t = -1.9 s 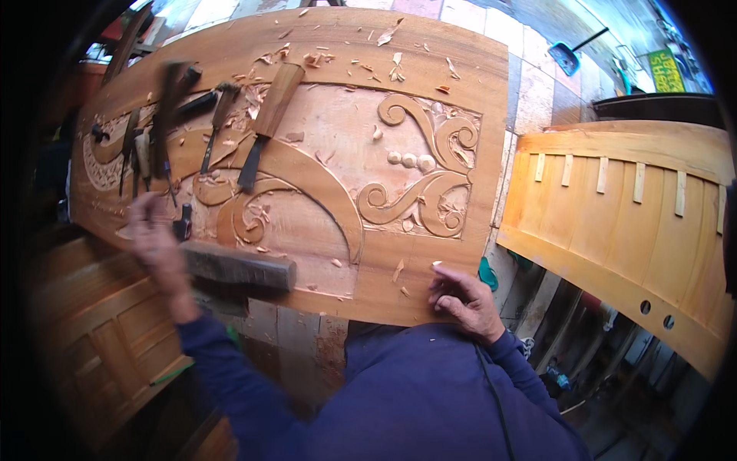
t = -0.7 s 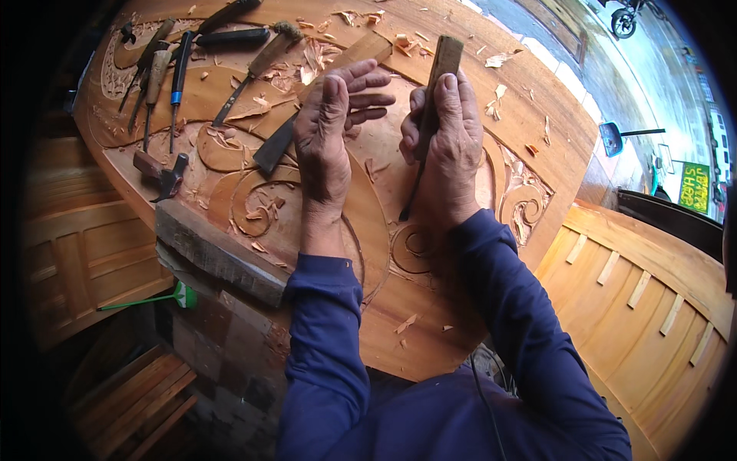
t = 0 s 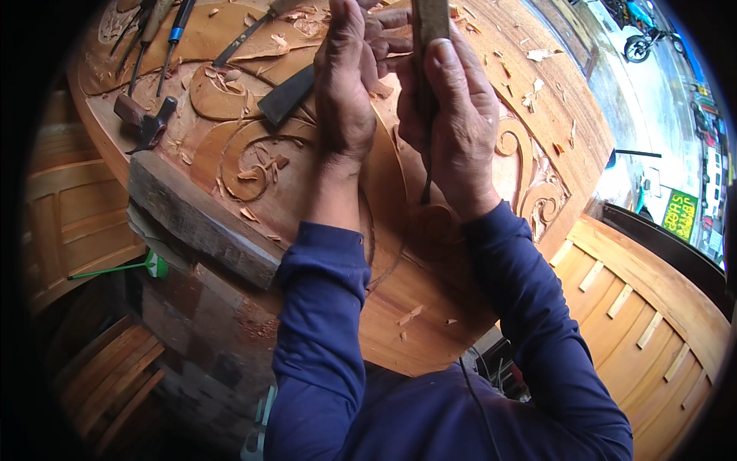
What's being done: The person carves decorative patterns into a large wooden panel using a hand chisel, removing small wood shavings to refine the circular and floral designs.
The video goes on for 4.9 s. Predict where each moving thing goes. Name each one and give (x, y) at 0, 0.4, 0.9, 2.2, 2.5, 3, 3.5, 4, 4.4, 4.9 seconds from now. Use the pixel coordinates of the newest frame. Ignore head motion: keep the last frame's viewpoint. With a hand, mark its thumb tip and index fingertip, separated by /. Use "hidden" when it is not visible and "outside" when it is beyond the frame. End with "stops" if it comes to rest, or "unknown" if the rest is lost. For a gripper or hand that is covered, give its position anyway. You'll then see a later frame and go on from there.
narrow carving chisel with a flat brown wooden handle: (430, 86) (459, 80) (437, 84) (452, 88) (405, 87) (465, 79) (532, 137) (545, 186) (532, 173) (531, 172)
left hand: outside outside (300, 7)/outside (415, 2)/outside (374, 4)/outside outside (409, 9)/(425, 7) (566, 86)/(569, 107) (576, 152)/(587, 155) (582, 156)/(601, 149)
right hand: (449, 46)/(431, 25) (477, 36)/(448, 35) (452, 49)/(425, 40) (465, 41)/(450, 19) (402, 51)/(399, 14) (482, 33)/(449, 32) (575, 115)/(565, 99) (588, 186)/(582, 166) (577, 180)/(559, 164) (579, 170)/(567, 148)

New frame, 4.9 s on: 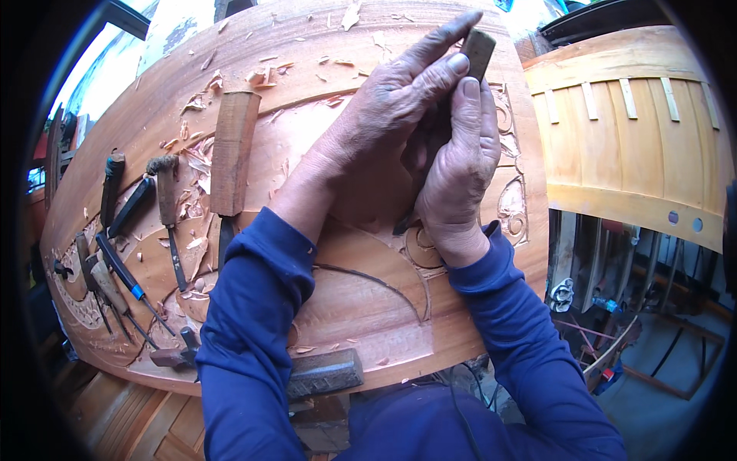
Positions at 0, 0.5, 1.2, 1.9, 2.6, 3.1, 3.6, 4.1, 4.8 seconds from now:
narrow carving chisel with a flat brown wooden handle: (448, 124) (436, 124) (414, 123) (440, 127) (426, 124) (498, 194) (467, 143) (487, 186) (468, 149)
left hand: (470, 64)/(480, 31) (459, 47)/(469, 14) (423, 26)/(426, 16) (463, 45)/(466, 10) (439, 37)/(452, 27) (489, 98)/(492, 66) (477, 48)/(479, 31) (483, 81)/(495, 62) (447, 23)/(451, 7)
right hand: (481, 79)/(452, 71) (468, 77)/(440, 72) (430, 80)/(397, 77) (471, 77)/(445, 58) (446, 89)/(423, 60) (542, 172)/(525, 128) (502, 112)/(483, 86) (537, 155)/(505, 143) (508, 116)/(489, 115)

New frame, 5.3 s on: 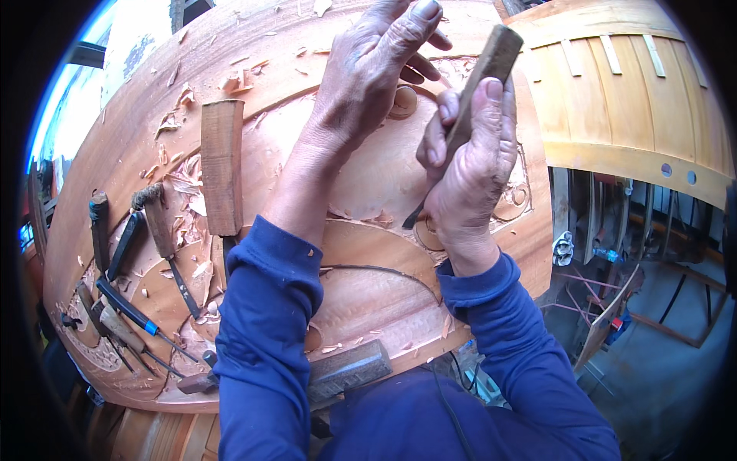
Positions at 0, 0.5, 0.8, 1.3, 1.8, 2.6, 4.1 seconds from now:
narrow carving chisel with a flat brown wooden handle: (463, 124) (428, 117) (506, 197) (518, 200) (525, 293) (503, 89) (391, 121)
left hand: (426, 0)/outside (440, 12)/(463, 10) (451, 21)/outside outside (439, 3)/outside (416, 0)/outside outside
right hand: (491, 83)/(465, 81) (449, 83)/(417, 58) (558, 171)/(541, 148) (559, 175)/(550, 136) (556, 346)/(578, 262) (536, 54)/(501, 51) (403, 94)/(353, 77)

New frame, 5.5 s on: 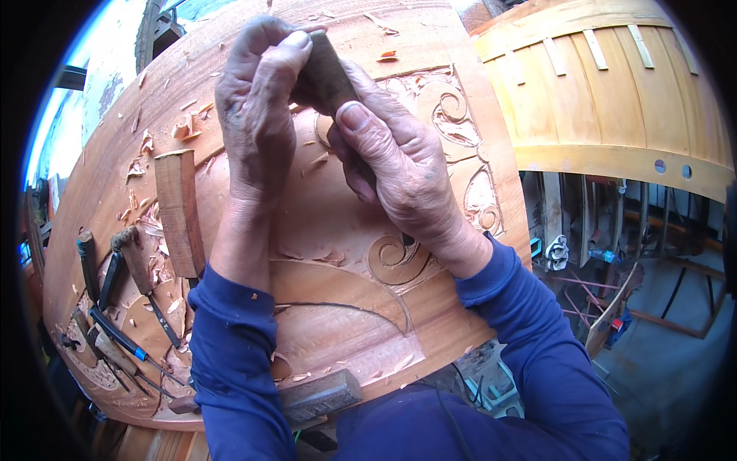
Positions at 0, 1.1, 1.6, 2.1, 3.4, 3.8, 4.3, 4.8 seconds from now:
narrow carving chisel with a flat brown wooden handle: (357, 133) (352, 130) (421, 106) (388, 132) (402, 112) (381, 123) (387, 120) (375, 136)
left hand: (291, 43)/(310, 37) (295, 38)/(318, 29) (297, 5)/outside (335, 12)/(359, 0) outside (309, 7)/outside (197, 17)/outside (295, 3)/outside
right hand: (361, 102)/(333, 69) (349, 110)/(337, 57) (425, 56)/(394, 60) (393, 94)/(374, 50) (415, 62)/(388, 41) (386, 90)/(368, 46) (378, 85)/(338, 72) (378, 94)/(366, 34)

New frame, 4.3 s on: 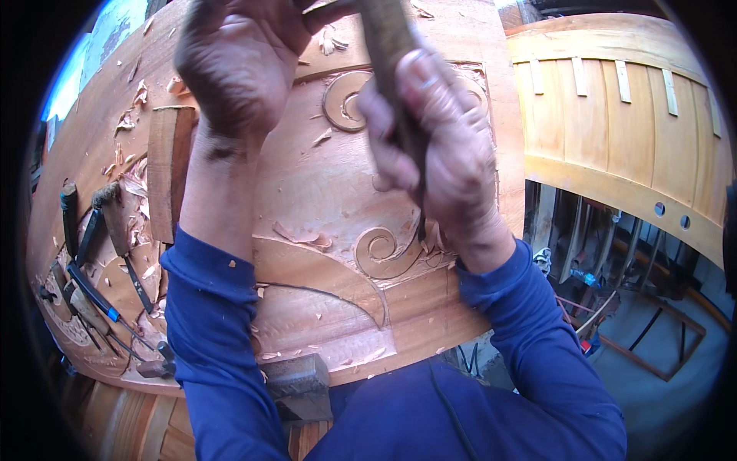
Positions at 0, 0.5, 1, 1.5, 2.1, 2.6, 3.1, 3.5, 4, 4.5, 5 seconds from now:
narrow carving chisel with a flat brown wooden handle: (405, 109) (390, 126) (335, 140) (403, 105) (386, 112) (364, 123) (340, 143) (365, 171) (476, 85) (552, 236) (437, 333)
right hand: (405, 69)/(361, 44) (405, 81)/(402, 9) (338, 106)/(331, 45) (430, 62)/(405, 17) (386, 78)/(351, 42) (370, 105)/(368, 36) (327, 126)/(316, 52) (394, 120)/(295, 88) (515, 29)/(463, 8) (571, 250)/(606, 228) (428, 360)/(431, 306)

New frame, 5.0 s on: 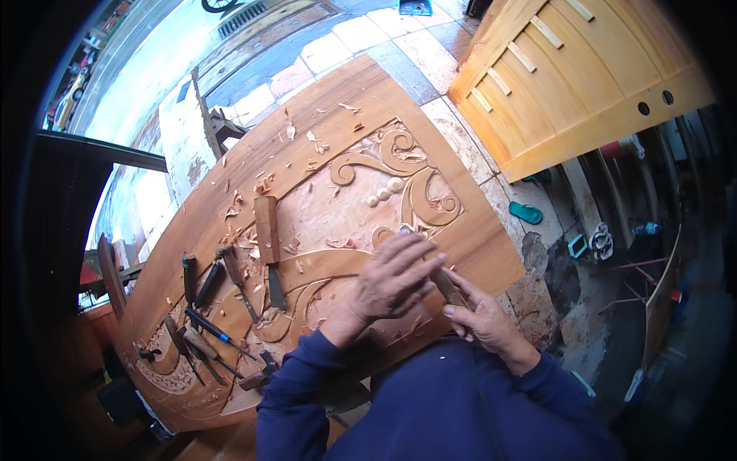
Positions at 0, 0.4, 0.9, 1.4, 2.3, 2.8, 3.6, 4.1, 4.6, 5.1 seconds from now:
narrow carving chisel with a flat brown wooden handle: (443, 282) (413, 287) (404, 272) (445, 221) (428, 262) (423, 261) (421, 259) (419, 262) (414, 263) (392, 258)
left hand: (430, 281)/(442, 256) (431, 252)/(418, 264) (418, 221)/(417, 244) (430, 209)/(451, 199) (440, 232)/(431, 243) (433, 222)/(424, 245) (435, 226)/(427, 242) (431, 225)/(422, 248) (427, 221)/(421, 244) (412, 213)/(406, 237)
right hand: (447, 307)/(444, 273) (410, 289)/(407, 273) (403, 265)/(397, 257) (449, 226)/(449, 208) (436, 268)/(430, 249) (428, 266)/(425, 252) (431, 263)/(430, 249) (423, 267)/(422, 253) (417, 266)/(420, 249) (387, 259)/(401, 248)

